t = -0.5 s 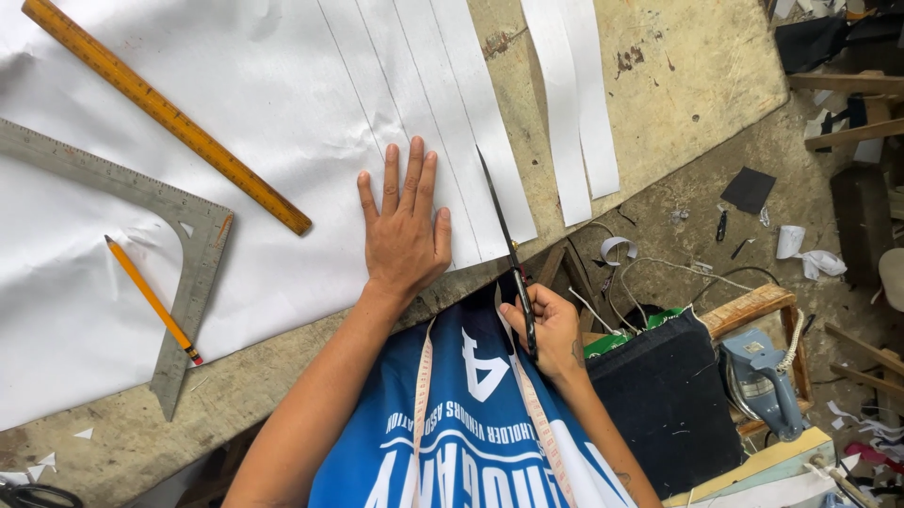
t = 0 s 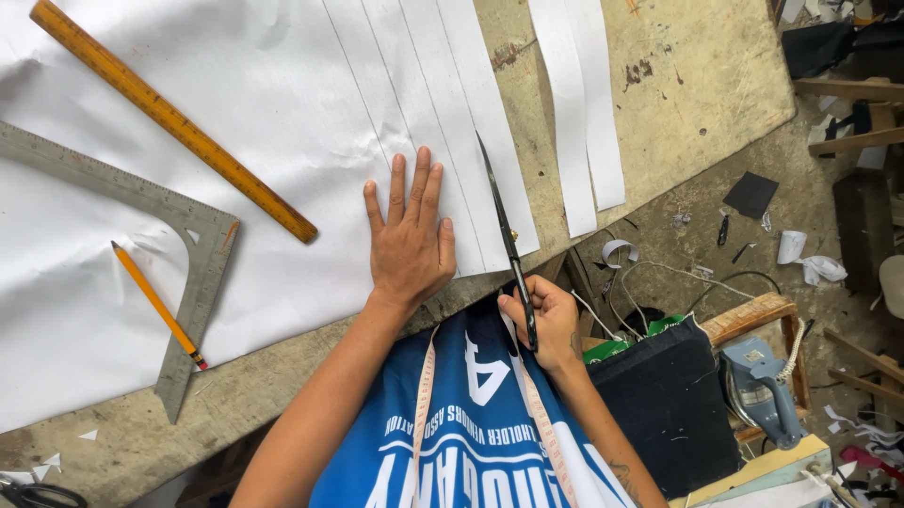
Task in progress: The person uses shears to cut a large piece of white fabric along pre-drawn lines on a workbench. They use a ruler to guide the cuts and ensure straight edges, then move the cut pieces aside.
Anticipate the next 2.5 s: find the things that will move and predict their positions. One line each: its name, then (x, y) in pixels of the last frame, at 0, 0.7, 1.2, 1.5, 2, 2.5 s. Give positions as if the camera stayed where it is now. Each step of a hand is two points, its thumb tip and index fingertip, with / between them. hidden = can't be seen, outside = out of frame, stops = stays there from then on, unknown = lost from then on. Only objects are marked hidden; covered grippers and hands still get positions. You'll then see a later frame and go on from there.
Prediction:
large black tailor's shears: (510, 244) (499, 211) (492, 189) (491, 182) (483, 157) (474, 131)
right hand: (499, 298)/(512, 308) (488, 270)/(503, 282) (482, 249)/(498, 263) (481, 242)/(499, 257) (473, 219)/(492, 236) (462, 193)/(481, 210)

